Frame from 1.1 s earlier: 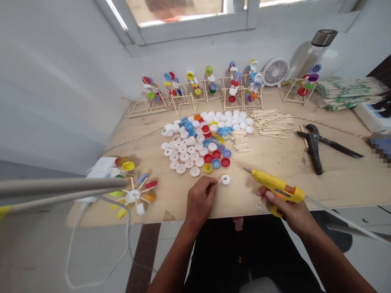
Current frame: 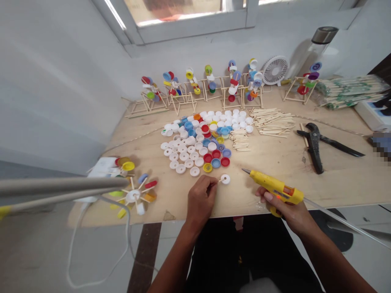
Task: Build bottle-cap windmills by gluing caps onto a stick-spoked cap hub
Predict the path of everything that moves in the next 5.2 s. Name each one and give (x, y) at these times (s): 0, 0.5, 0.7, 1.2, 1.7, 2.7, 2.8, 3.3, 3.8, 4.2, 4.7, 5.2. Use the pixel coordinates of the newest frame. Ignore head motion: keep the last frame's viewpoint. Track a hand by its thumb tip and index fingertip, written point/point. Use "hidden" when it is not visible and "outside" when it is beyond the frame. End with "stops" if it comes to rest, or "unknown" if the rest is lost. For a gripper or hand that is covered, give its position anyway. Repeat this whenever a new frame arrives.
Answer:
yellow hot glue gun: (276, 186) (275, 187) (274, 187) (275, 187) (274, 188) (273, 188) (272, 187) (268, 188) (262, 186) stops
yellow bottle cap: (207, 168) (207, 168) (207, 168) (207, 168) (207, 168) (207, 168) (207, 168) (207, 168) (208, 168) (208, 167) (207, 190) (196, 178)
left hand: (214, 185)/(219, 186) (214, 185)/(219, 186) (214, 185)/(219, 187) (215, 188)/(218, 180) (227, 197)/(226, 181) (228, 184)/(226, 167) (229, 184)/(228, 166) (215, 182)/(214, 168) (207, 174)/(209, 163) (205, 174)/(211, 162) (207, 194)/(211, 180) (198, 181)/(199, 170)
right hand: (264, 193)/(259, 195) (264, 194)/(258, 195) (263, 194)/(258, 195) (263, 194)/(258, 194) (262, 194)/(257, 196) (261, 194)/(256, 196) (260, 194)/(256, 196) (256, 195)/(254, 194) (254, 195)/(252, 192) (254, 195)/(252, 193) (255, 195)/(254, 194) (256, 198)/(254, 197)

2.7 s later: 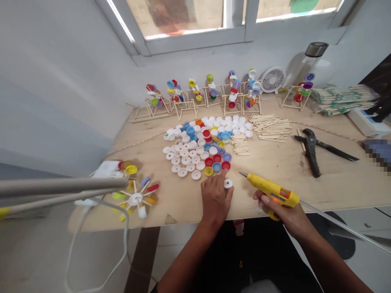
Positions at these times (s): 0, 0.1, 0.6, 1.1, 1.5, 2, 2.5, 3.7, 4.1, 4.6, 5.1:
yellow hot glue gun: (272, 190) (272, 189) (268, 190) (262, 189) (263, 189) (263, 190) (264, 191) (266, 193) (264, 191) (264, 191) (271, 190)
yellow bottle cap: (208, 171) (208, 171) (208, 171) (209, 171) (209, 170) (209, 192) (198, 180) (204, 181) stops
left hand: (229, 187)/(227, 170) (230, 187)/(229, 169) (216, 184)/(216, 171) (208, 177)/(211, 166) (207, 177)/(212, 166) (209, 196)/(213, 183) (200, 184)/(201, 173) (204, 185)/(207, 175) (207, 185)/(210, 175) (219, 189)/(225, 182) (235, 158)/(237, 159)
right hand: (261, 196)/(257, 198) (260, 196)/(256, 198) (256, 197)/(255, 196) (254, 197)/(253, 194) (254, 197)/(253, 195) (255, 198)/(254, 196) (256, 200)/(255, 199) (258, 200)/(258, 200) (257, 197)/(260, 201) (258, 197)/(259, 200) (264, 195)/(266, 199)

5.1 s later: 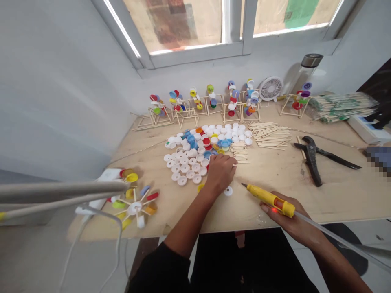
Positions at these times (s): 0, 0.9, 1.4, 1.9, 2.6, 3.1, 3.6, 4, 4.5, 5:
yellow hot glue gun: (271, 200) (271, 205) (273, 203) (273, 207) (268, 212) (270, 210) (270, 211) (271, 210) (276, 219) (332, 186)
short wooden stick: hidden hidden (232, 165) (231, 190) (232, 192) (232, 192) (232, 193) (231, 191) (233, 191) (232, 196)
left hand: (234, 167)/(236, 167) (244, 161)/(243, 163) (230, 169)/(237, 165) (231, 198)/(233, 193) (232, 200)/(235, 194) (232, 201)/(235, 195) (233, 202)/(236, 197) (231, 199)/(234, 193) (234, 200)/(236, 194) (233, 201)/(236, 196)
right hand: (263, 205)/(266, 209) (264, 211)/(267, 215) (265, 208)/(266, 212) (261, 211)/(263, 216) (256, 214)/(267, 223) (257, 212)/(270, 222) (257, 212)/(270, 221) (257, 212)/(271, 222) (261, 222)/(269, 227) (305, 185)/(306, 177)

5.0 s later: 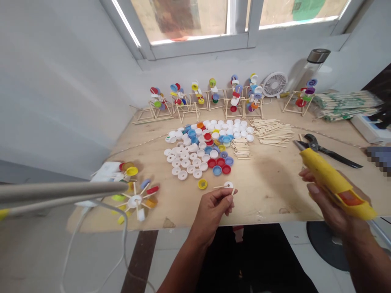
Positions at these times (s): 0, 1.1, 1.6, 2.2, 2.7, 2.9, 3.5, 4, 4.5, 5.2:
yellow hot glue gun: (335, 184) (324, 164) stops
short wooden stick: (233, 191) (234, 194) (239, 197) (249, 182) (239, 186) (238, 185) (233, 184) (230, 182) stops
left hand: (235, 196)/(237, 192) (237, 200)/(239, 196) (242, 205)/(246, 203) (222, 200)/(226, 192) (219, 190)/(224, 185) stops
right hand: (308, 182)/(308, 175) (334, 172)/(329, 155) (248, 199)/(242, 200) (248, 186)/(248, 189) (244, 187)/(243, 189) (244, 185)/(242, 188) (237, 183)/(241, 189) (234, 180)/(239, 186) stops

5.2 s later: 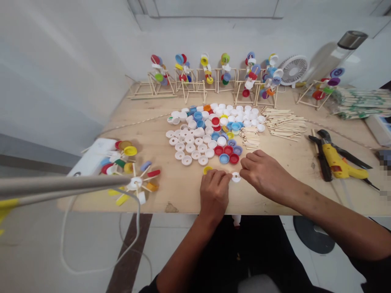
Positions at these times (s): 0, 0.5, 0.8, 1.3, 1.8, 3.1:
right hand: (242, 171)/(247, 179) (245, 171)/(251, 178) (249, 174)/(248, 178) (248, 174)/(245, 177) (247, 175)/(244, 177) (247, 178)/(242, 178)

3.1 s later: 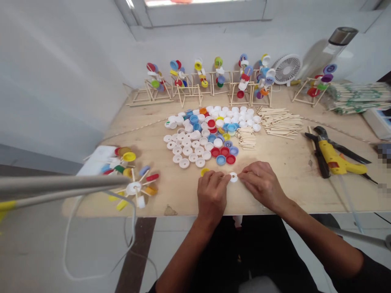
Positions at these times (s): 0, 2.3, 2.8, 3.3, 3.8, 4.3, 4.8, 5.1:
yellow bottle cap: (204, 172) (204, 172) (206, 172) (204, 163) hidden hidden hidden hidden
periwinkle blue bottle cap: (228, 144) (228, 144) (228, 144) (228, 144) (238, 148) (248, 151) (245, 153) (240, 148)
left hand: (224, 181)/(231, 177) (205, 179)/(210, 172) (205, 176)/(208, 168) (202, 169)/(204, 158) (213, 151)/(215, 142) (220, 146)/(220, 140) (214, 147)/(215, 139) (216, 151)/(220, 144)

